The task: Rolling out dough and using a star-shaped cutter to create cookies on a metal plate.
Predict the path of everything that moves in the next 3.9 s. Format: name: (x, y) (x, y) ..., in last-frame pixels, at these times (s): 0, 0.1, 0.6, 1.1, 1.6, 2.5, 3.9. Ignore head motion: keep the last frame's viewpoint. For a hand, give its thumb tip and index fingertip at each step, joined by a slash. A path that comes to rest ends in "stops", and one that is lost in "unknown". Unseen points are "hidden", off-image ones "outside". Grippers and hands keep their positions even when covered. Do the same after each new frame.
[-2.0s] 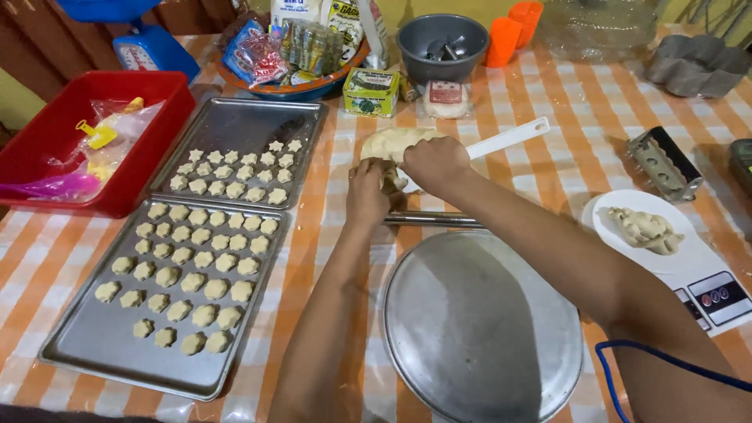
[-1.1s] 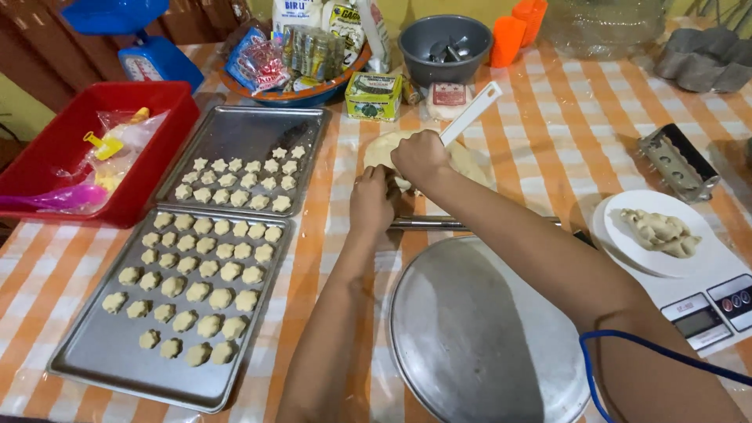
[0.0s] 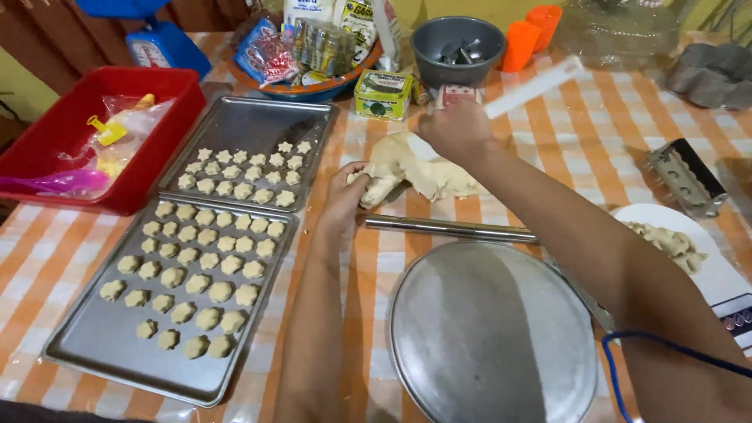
white spatula: (493, 108) (472, 102) (416, 107) (475, 137) (449, 126) (511, 151) (466, 176)
large torn piece of dough: (380, 188) (377, 188) (373, 189) (355, 184) (345, 180) (336, 180) (704, 198)
left hand: (374, 182)/(377, 167) (369, 177)/(374, 164) (364, 177)/(368, 168) (343, 185)/(343, 170) (330, 175)/(334, 168) (320, 176)/(321, 169) (425, 195)/(421, 172)
right hand: (440, 127)/(439, 132) (418, 122)/(418, 133) (387, 143)/(392, 158) (432, 168)/(436, 177) (397, 141)/(403, 148) (451, 127)/(462, 129) (700, 183)/(719, 177)

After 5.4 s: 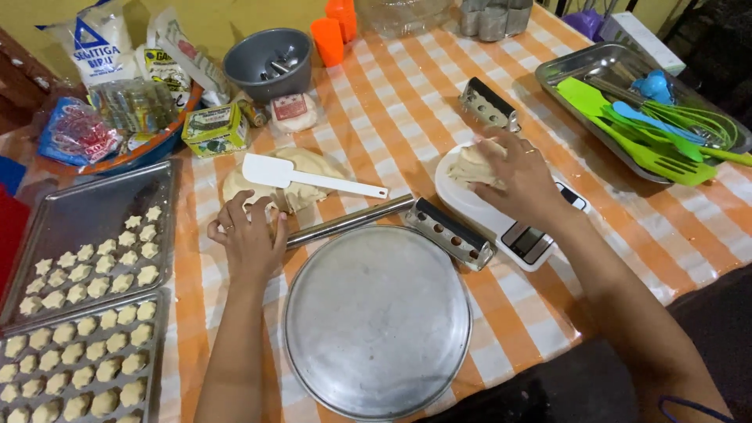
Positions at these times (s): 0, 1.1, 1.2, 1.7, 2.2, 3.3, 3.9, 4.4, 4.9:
white digital kitchen scale: (508, 206) (508, 206) (508, 206) (508, 206) (499, 204) (437, 203) (437, 201) stops
metal cookie cutter with black handle: (450, 233) (450, 233) (450, 233) (450, 233) (450, 233) (380, 241) stops
steel rolling pin: (347, 222) (347, 222) (347, 222) (347, 222) (347, 222) (297, 232) stops
round metal plate: (377, 322) (377, 322) (377, 322) (377, 322) (377, 322) (316, 348) stops
left hand: (280, 215)/(266, 202) (277, 213)/(267, 203) (277, 212)/(267, 202) (276, 213)/(267, 203) (278, 214)/(263, 203) (394, 261)/(384, 233) stops
right hand: (471, 187)/(473, 143) (553, 217)/(545, 167) (548, 214)/(542, 165) (539, 199)/(536, 180) (496, 248)/(533, 173) (463, 218)/(478, 183) (465, 212)/(474, 177) (483, 190)/(483, 169) (477, 188)/(484, 173)

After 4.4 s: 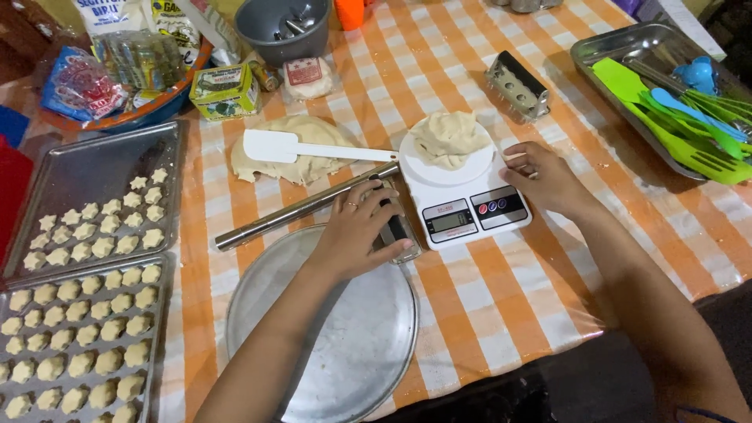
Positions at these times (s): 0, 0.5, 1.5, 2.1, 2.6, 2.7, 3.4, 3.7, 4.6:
large torn piece of dough: (450, 135) (450, 135) (440, 134) (504, 93) (469, 118) (464, 122) (451, 142) stops
left hand: (410, 244)/(399, 218) (411, 243)/(401, 218) (419, 259)/(418, 227) stops
right hand: (505, 176)/(507, 154) (499, 173)/(507, 158) (423, 162)/(441, 108) (529, 73)/(493, 81) (452, 133)/(478, 93) (448, 137)/(490, 79) (497, 99)/(473, 92) (519, 102)/(492, 110) (495, 113)/(484, 118)

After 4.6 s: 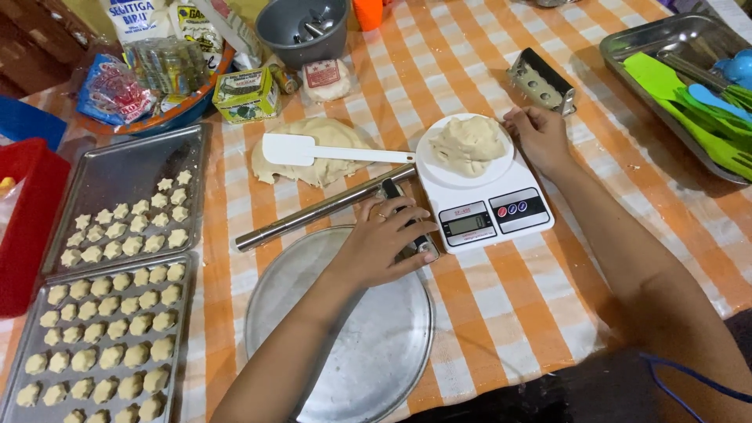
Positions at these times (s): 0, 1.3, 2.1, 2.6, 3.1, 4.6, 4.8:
right hand: (516, 111)/(504, 116) (464, 157)/(461, 158) (553, 74)/(550, 67) (545, 84)/(545, 72) (454, 165)/(470, 144) (498, 113)/(490, 93) (508, 112)/(503, 78)

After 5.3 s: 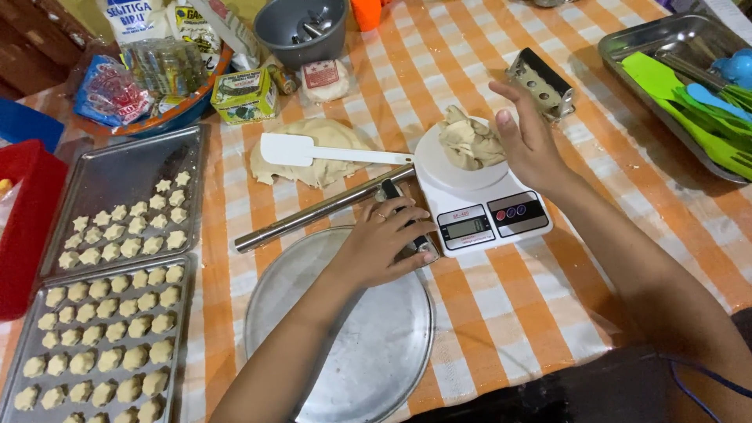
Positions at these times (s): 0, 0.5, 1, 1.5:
white digital kitchen scale: (479, 187) (480, 183) (522, 173) (537, 172)
right hand: (503, 114)/(493, 84) (422, 207)/(414, 202) (478, 208)/(473, 209) (477, 157)/(496, 101)

